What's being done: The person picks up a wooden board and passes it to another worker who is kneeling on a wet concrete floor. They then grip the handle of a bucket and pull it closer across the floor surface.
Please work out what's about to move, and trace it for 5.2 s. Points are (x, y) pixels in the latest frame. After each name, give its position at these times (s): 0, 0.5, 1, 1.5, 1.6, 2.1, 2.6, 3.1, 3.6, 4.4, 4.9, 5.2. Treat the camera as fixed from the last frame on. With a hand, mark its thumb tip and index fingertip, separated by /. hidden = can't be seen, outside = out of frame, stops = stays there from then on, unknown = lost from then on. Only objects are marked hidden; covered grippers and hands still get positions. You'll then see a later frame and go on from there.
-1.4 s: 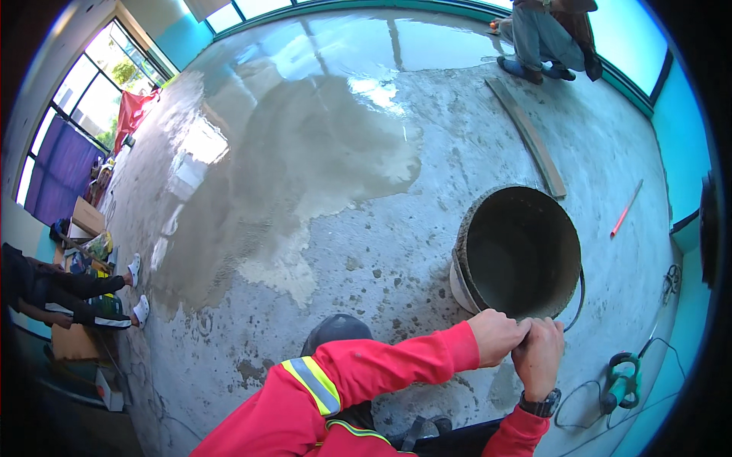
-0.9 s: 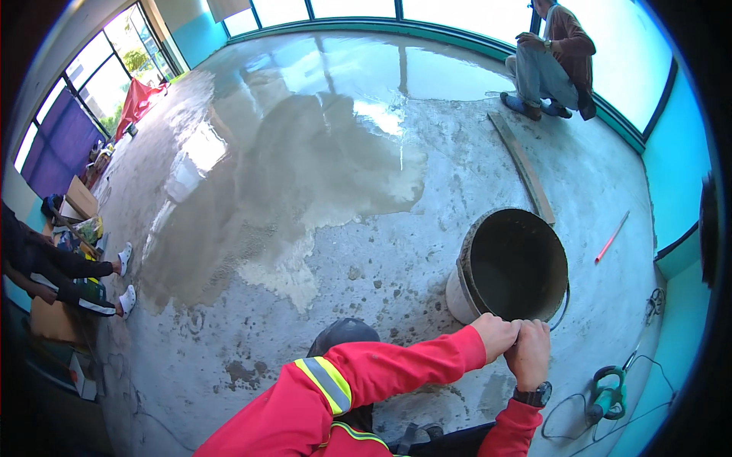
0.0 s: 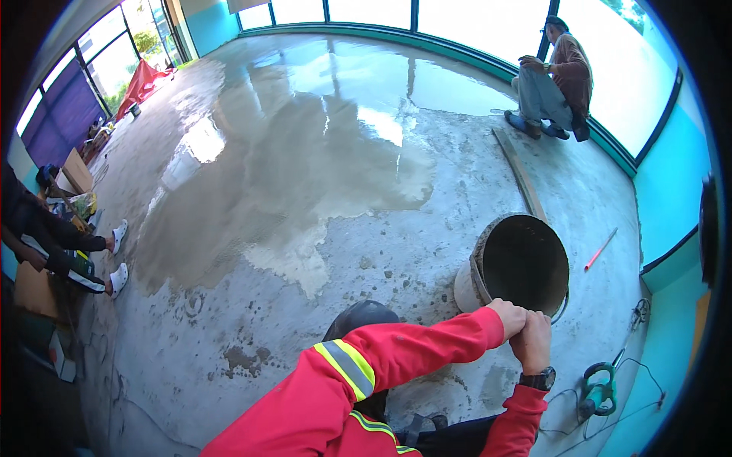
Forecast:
left hand: (505, 328)/(511, 321) (509, 337)/(512, 330) (502, 347)/(507, 341) (498, 335)/(504, 327) (498, 331)/(505, 322) (498, 327)/(505, 319) (505, 320)/(510, 311) stops
right hand: (515, 322)/(516, 321) (516, 332)/(517, 329) (514, 339)/(517, 335) (517, 325)/(518, 323) stops

